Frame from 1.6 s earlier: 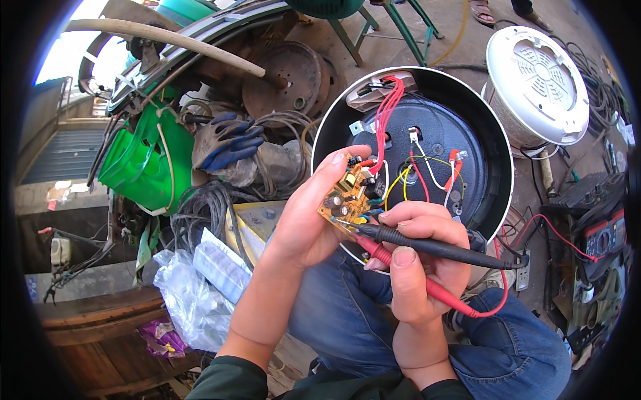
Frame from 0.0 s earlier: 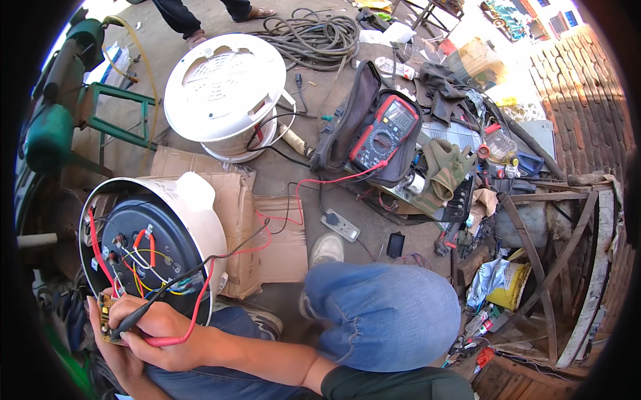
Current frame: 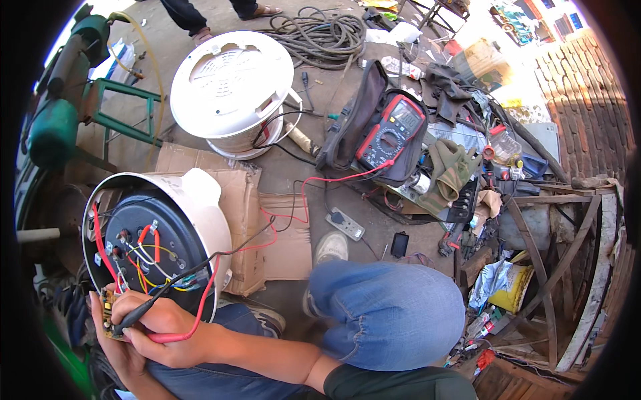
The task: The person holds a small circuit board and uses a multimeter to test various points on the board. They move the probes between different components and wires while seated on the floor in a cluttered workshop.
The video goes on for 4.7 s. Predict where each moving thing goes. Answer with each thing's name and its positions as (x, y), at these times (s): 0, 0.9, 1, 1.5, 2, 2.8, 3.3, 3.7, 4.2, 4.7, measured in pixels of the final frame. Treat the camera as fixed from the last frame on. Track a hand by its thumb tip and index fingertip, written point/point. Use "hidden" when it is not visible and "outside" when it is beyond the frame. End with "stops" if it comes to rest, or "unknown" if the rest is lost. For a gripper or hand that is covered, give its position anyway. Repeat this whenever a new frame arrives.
small yellow and green circuit board: (111, 313) (130, 311) (130, 311) (132, 312) (131, 311) (113, 313) (114, 313) (126, 306) stops
red multimeter probe: (160, 338) (176, 334) (171, 333) (166, 332) (165, 331) (153, 333) (154, 332) (171, 326) (186, 338) (181, 334)
black multimeter probe: (138, 312) (166, 308) (162, 307) (155, 306) (154, 305) (133, 305) (134, 304) (152, 297) (179, 310) (176, 305)
left hand: (92, 291)/(111, 284) (104, 292)/(125, 270) (104, 292)/(124, 272) (107, 290)/(125, 271) (100, 287)/(125, 270) (93, 293)/(111, 274) (93, 292)/(112, 275) (99, 285)/(123, 268) (102, 305)/(112, 275) (101, 308)/(109, 276)
right hand: (136, 331)/(123, 322) (155, 322)/(140, 302) (150, 322)/(136, 302) (139, 318)/(126, 303) (138, 319)/(125, 304) (128, 324)/(118, 314) (127, 322)/(116, 310) (137, 311)/(125, 298) (163, 322)/(159, 302) (159, 319)/(151, 299)

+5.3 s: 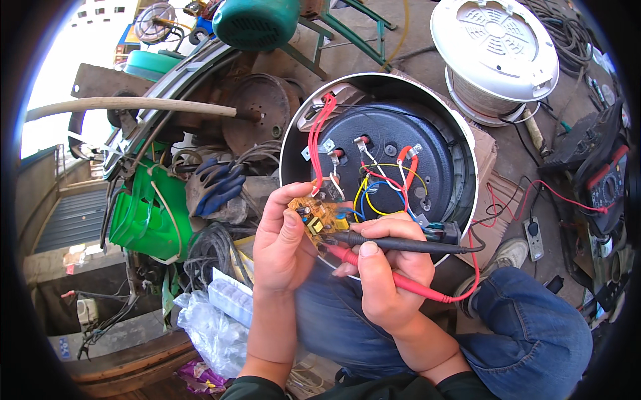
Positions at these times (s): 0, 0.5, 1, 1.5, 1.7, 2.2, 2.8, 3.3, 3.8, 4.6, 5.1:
small yellow and green circuit board: (319, 221) (319, 217) (311, 216) (313, 217) (313, 217) (314, 218) (314, 219) (314, 219) (312, 219) (311, 216) (308, 214)
left hand: (286, 213)/(307, 182) (280, 204)/(306, 177) (267, 195)/(303, 170) (271, 196)/(305, 171) (272, 196)/(304, 172) (273, 195)/(303, 171) (273, 198)/(306, 173) (273, 200)/(304, 173) (271, 197)/(302, 172) (265, 196)/(297, 170) (261, 194)/(293, 167)

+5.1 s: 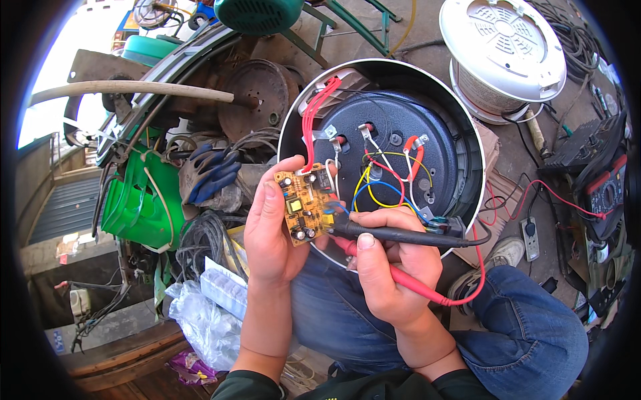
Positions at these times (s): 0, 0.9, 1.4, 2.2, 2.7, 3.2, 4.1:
small yellow and green circuit board: (306, 204) (307, 204) (306, 203) (300, 202) (279, 200) (303, 201) (306, 202)
red multimeter probe: (388, 271) (387, 272) (387, 274) (377, 274) (359, 274) (377, 274) (380, 275)
black multimeter probe: (397, 235) (397, 236) (396, 239) (385, 241) (354, 234) (386, 238) (391, 239)
left hand: (257, 181)/(292, 154) (258, 180)/(295, 154) (258, 180)/(293, 153) (253, 181)/(289, 154) (252, 180)/(277, 155) (260, 177)/(296, 154) (264, 176)/(300, 155)
right hand: (361, 240)/(364, 221) (364, 241)/(364, 218) (361, 244)/(363, 217) (350, 242)/(351, 219) (336, 244)/(339, 226) (350, 240)/(349, 217) (358, 243)/(352, 222)

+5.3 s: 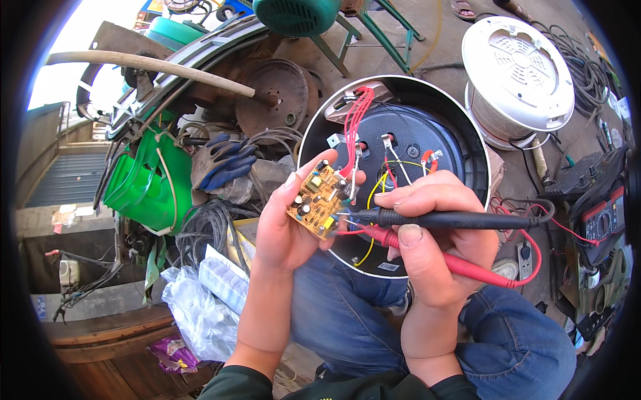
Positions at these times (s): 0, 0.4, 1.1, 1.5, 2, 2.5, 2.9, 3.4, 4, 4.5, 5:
small yellow and green circuit board: (319, 200) (320, 201) (325, 198) (319, 196) (283, 186) (297, 191) (313, 196) (319, 199) stops
red multimeter probe: (437, 258) (394, 231) (393, 234) (382, 231) (338, 219) (338, 220) (412, 266) (389, 277) (384, 278) stops
black multimeter probe: (439, 219) (389, 188) (393, 197) (378, 193) (320, 180) (316, 182) (420, 231) (399, 240) stops
left hand: (289, 171)/(334, 151) (292, 148)/(359, 168) (303, 147)/(358, 171) (297, 146)/(347, 173) (267, 153)/(293, 145) (272, 153)/(303, 155) (288, 179)/(319, 145) (291, 188)/(314, 148) stops
right hand: (403, 234)/(404, 203) (353, 210)/(338, 187) (352, 212)/(345, 189) (346, 208)/(334, 190) (316, 211)/(317, 195) (316, 210)/(317, 196) (397, 235)/(399, 213) (368, 244)/(372, 218) (364, 247)/(368, 221) (364, 248)/(361, 224) (364, 247)/(361, 221)

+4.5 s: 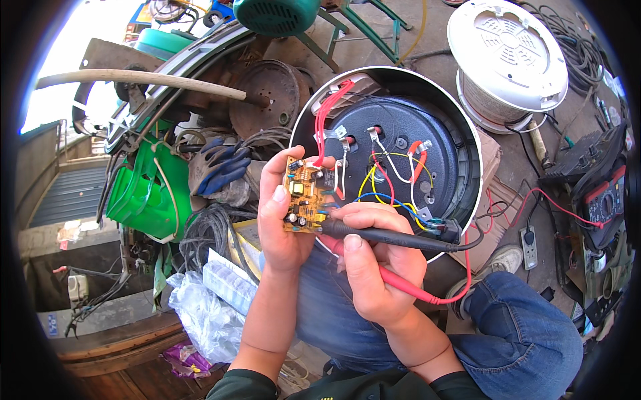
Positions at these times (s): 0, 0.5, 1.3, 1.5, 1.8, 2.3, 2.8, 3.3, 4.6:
small yellow and green circuit board: (306, 196) (307, 196) (312, 199) (326, 202) (338, 198) (356, 196) (360, 193) (320, 195) (315, 188)
red multimeter probe: (376, 270) (376, 271) (438, 271) (404, 257) (408, 258) (422, 250) (425, 254) (431, 264) (396, 262)
black multimeter probe: (386, 236) (386, 235) (445, 245) (400, 233) (410, 228) (430, 216) (438, 224) (439, 246) (397, 232)
left hand: (276, 189)/(297, 148) (277, 187)/(299, 148) (275, 190)/(299, 146) (301, 191)/(304, 147) (323, 189)/(320, 147) (351, 186)/(336, 156) (347, 187)/(340, 154) (294, 177)/(318, 146) (287, 176)/(309, 140)
right hand: (355, 242)/(350, 218) (355, 241)/(350, 215) (401, 250)/(410, 233) (342, 251)/(349, 221) (354, 246)/(359, 223) (387, 230)/(386, 209) (384, 234)/(389, 208) (399, 239)/(386, 232) (374, 237)/(372, 212)

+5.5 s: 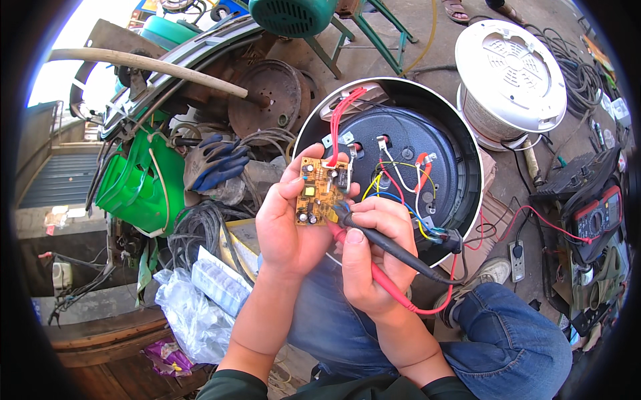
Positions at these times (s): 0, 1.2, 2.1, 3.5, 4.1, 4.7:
small yellow and green circuit board: (322, 192) (323, 191) (286, 184) (324, 190) stops
red multimeter probe: (373, 268) (374, 265) (337, 255) (401, 240) (389, 238) (387, 239)
black multimeter probe: (388, 245) (385, 239) (339, 229) (393, 266) (380, 263) (379, 262)
left hand: (294, 180)/(318, 145) (295, 178)/(318, 145) (273, 175)/(291, 144) (294, 178)/(318, 144) unknown
right hand: (349, 234)/(358, 215) (350, 232)/(355, 212) (326, 229)/(327, 207) (370, 238)/(377, 215) (355, 235)/(363, 213) (356, 235)/(360, 211)

